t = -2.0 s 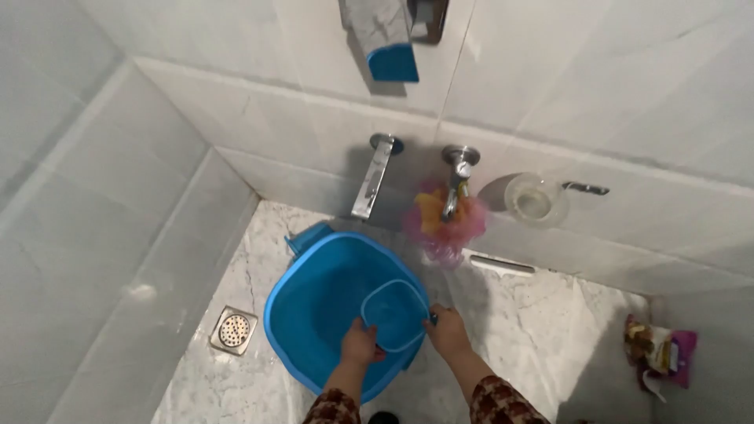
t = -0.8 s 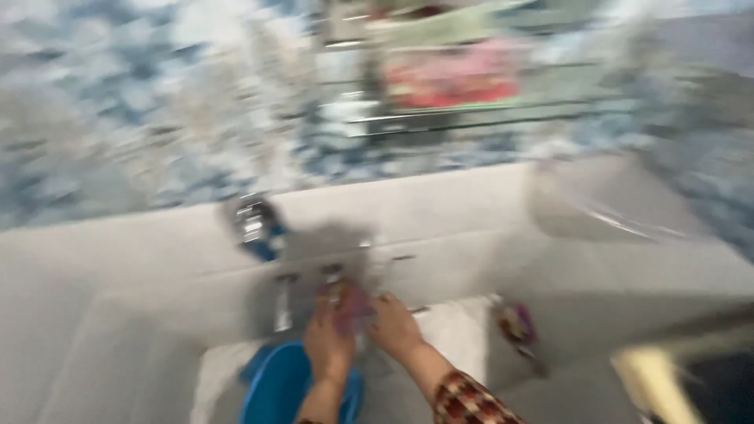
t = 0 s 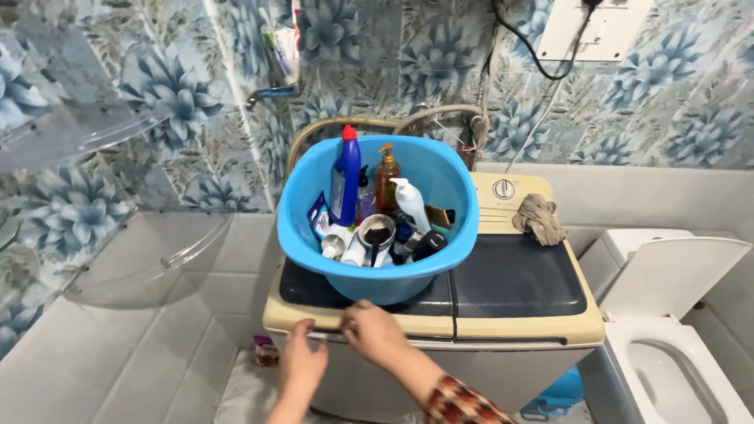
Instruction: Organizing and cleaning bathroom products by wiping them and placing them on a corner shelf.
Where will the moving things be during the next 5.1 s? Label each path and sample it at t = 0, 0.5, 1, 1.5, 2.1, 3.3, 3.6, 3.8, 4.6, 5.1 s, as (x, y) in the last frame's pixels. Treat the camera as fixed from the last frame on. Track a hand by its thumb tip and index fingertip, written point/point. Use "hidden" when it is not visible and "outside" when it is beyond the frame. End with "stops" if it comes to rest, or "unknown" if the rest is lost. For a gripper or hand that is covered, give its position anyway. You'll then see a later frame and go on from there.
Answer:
beige wiping cloth: (538, 219) (538, 219) (538, 219) (536, 210) (482, 128) (306, 176) (247, 145) (173, 141) (174, 185) (236, 232)
large Biotique shampoo pump bottle: (411, 206) (411, 206) (411, 206) (422, 197) (375, 148) (212, 99) (223, 99) (164, 105) outside outside
left hand: (321, 342)/(314, 322) (290, 261)/(287, 245) (418, 225)/(379, 194) (441, 207)/(399, 176) (377, 119)/(348, 106) (209, 88)/(213, 48) (174, 78)/(199, 85) (183, 94)/(175, 85) (19, 84)/outside outside
right hand: (346, 331)/(341, 327) (371, 288)/(364, 278) (415, 183)/(410, 173) (513, 224)/(527, 200) (489, 108)/(482, 125) (338, 155)/(332, 154) (257, 148)/(289, 127) (192, 183)/(204, 145) (192, 171)/(199, 162) (238, 229)/(242, 217)

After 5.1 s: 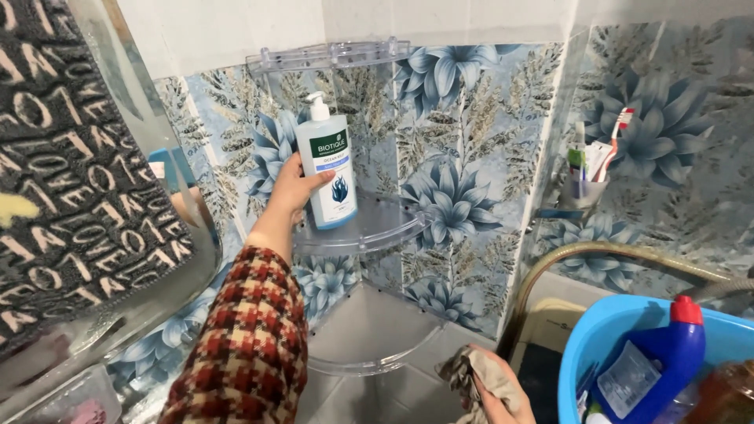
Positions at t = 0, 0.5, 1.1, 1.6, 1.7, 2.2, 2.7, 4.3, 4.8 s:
beige wiping cloth: (481, 383) (475, 389) outside outside outside outside (543, 401) hidden hidden
blue toilet cleaner bottle with red cap: (652, 365) (652, 365) (652, 365) (676, 364) (676, 364) (665, 337) (469, 332) outside outside
left hand: (332, 174)/(319, 155) (329, 186)/(316, 161) (450, 246)/(426, 217) (719, 394)/(670, 326) (715, 393)/(663, 324) (705, 330)/(677, 298) (461, 263)/(477, 241) outside (312, 2)/outside
right hand: (472, 367)/(474, 344) (470, 376)/(472, 353) (608, 405)/(603, 361) outside outside outside (500, 390)/(495, 326) unknown

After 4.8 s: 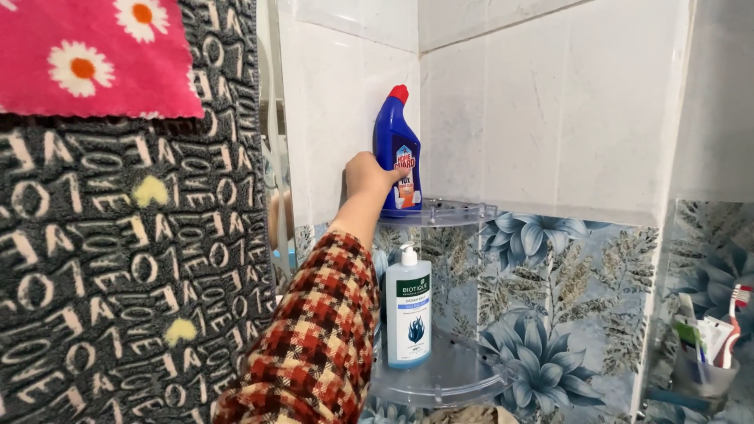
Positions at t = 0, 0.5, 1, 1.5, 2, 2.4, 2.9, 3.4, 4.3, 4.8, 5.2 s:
left hand: (411, 174)/(380, 166) (423, 194)/(388, 188) outside outside outside outside outside outside outside outside outside

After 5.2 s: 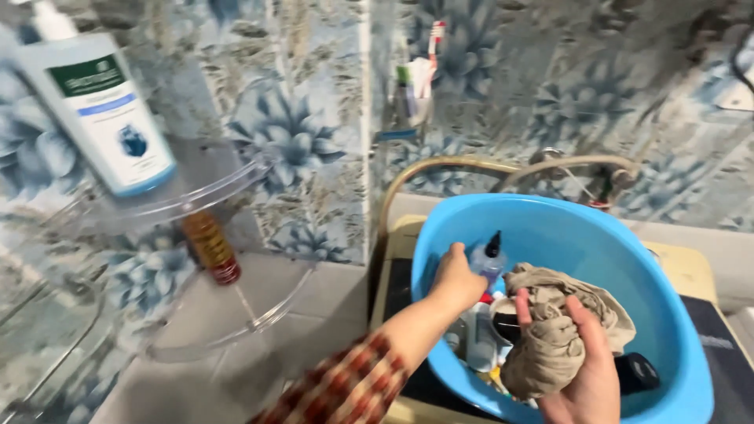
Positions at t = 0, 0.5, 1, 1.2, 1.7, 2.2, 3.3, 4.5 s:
beige wiping cloth: (554, 330) (590, 347) (541, 285) (517, 324) (349, 314) (249, 352) (231, 344) (647, 331)
purple hand wash bottle with black pump: (488, 261) (498, 256) (508, 230) (462, 266) (307, 271) (179, 311) (186, 282) (186, 282)
left hand: (480, 282)/(464, 256) (510, 267)/(496, 243) (547, 211)/(536, 196) (471, 190)/(476, 174) (302, 247)/(294, 228) (208, 298)/(172, 301) (207, 290)/(164, 288) (540, 305)/(553, 293)
right hand: (570, 297)/(541, 279) (613, 312)/(585, 303) (528, 254)/(539, 209) (474, 284)/(447, 228) (320, 258)/(319, 243) (217, 327)/(228, 300) (216, 342)/(210, 297) (663, 297)/(691, 270)

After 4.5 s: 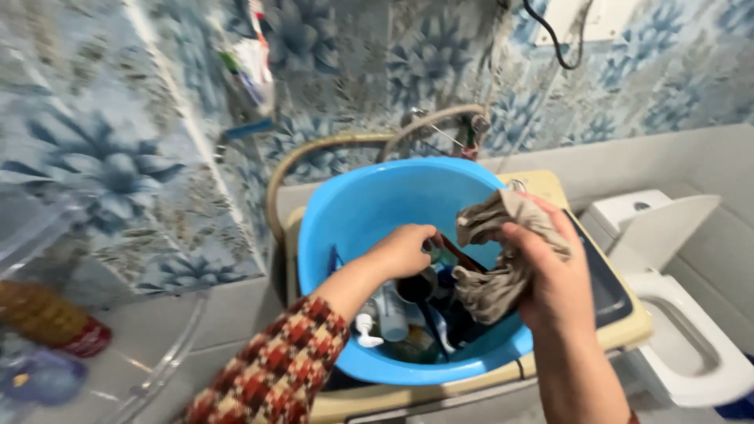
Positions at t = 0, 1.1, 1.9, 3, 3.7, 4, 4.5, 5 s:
beige wiping cloth: (501, 257) (363, 264) (206, 376) (257, 379) (251, 363) (242, 376) (299, 363) (489, 320)
black spray can: hidden (334, 279) outside (105, 305) (107, 290) stops
left hand: (429, 257)/(438, 243) (313, 200)/(314, 200) outside (148, 299)/(112, 311) (145, 303)/(121, 310) (141, 319)/(122, 331) (274, 304)/(272, 298) (404, 304)/(405, 266)
right hand: (505, 224)/(521, 193) (367, 204)/(358, 172) (157, 344)/(156, 360) (258, 341)/(238, 353) (258, 330)/(243, 339) (243, 331)/(223, 345) (307, 331)/(278, 341) (503, 289)/(471, 279)

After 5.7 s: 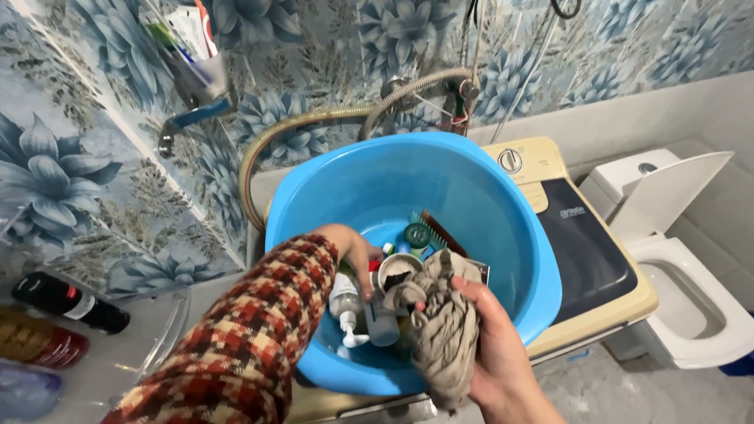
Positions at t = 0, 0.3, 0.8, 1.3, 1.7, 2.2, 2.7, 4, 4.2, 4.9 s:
beige wiping cloth: (442, 324) (445, 323) (371, 265) (137, 297) outside (106, 381) outside outside outside (258, 382)
white bottle with red cap: (379, 306) (382, 315) (305, 252) (31, 347) outside outside outside outside outside outside
left hand: (370, 295)/(384, 259) (371, 290)/(380, 269) (314, 226)/(329, 180) (14, 264)/(23, 228) outside outside (25, 417)/(26, 404) outside (4, 417)/outside (187, 320)/(166, 303)
right hand: (455, 279)/(424, 274) (458, 276)/(433, 268) (388, 207)/(361, 214) (117, 230)/(110, 240) outside (36, 381)/(83, 330) (36, 409)/(41, 407) (114, 421)/outside (120, 416)/outside (259, 329)/(227, 341)

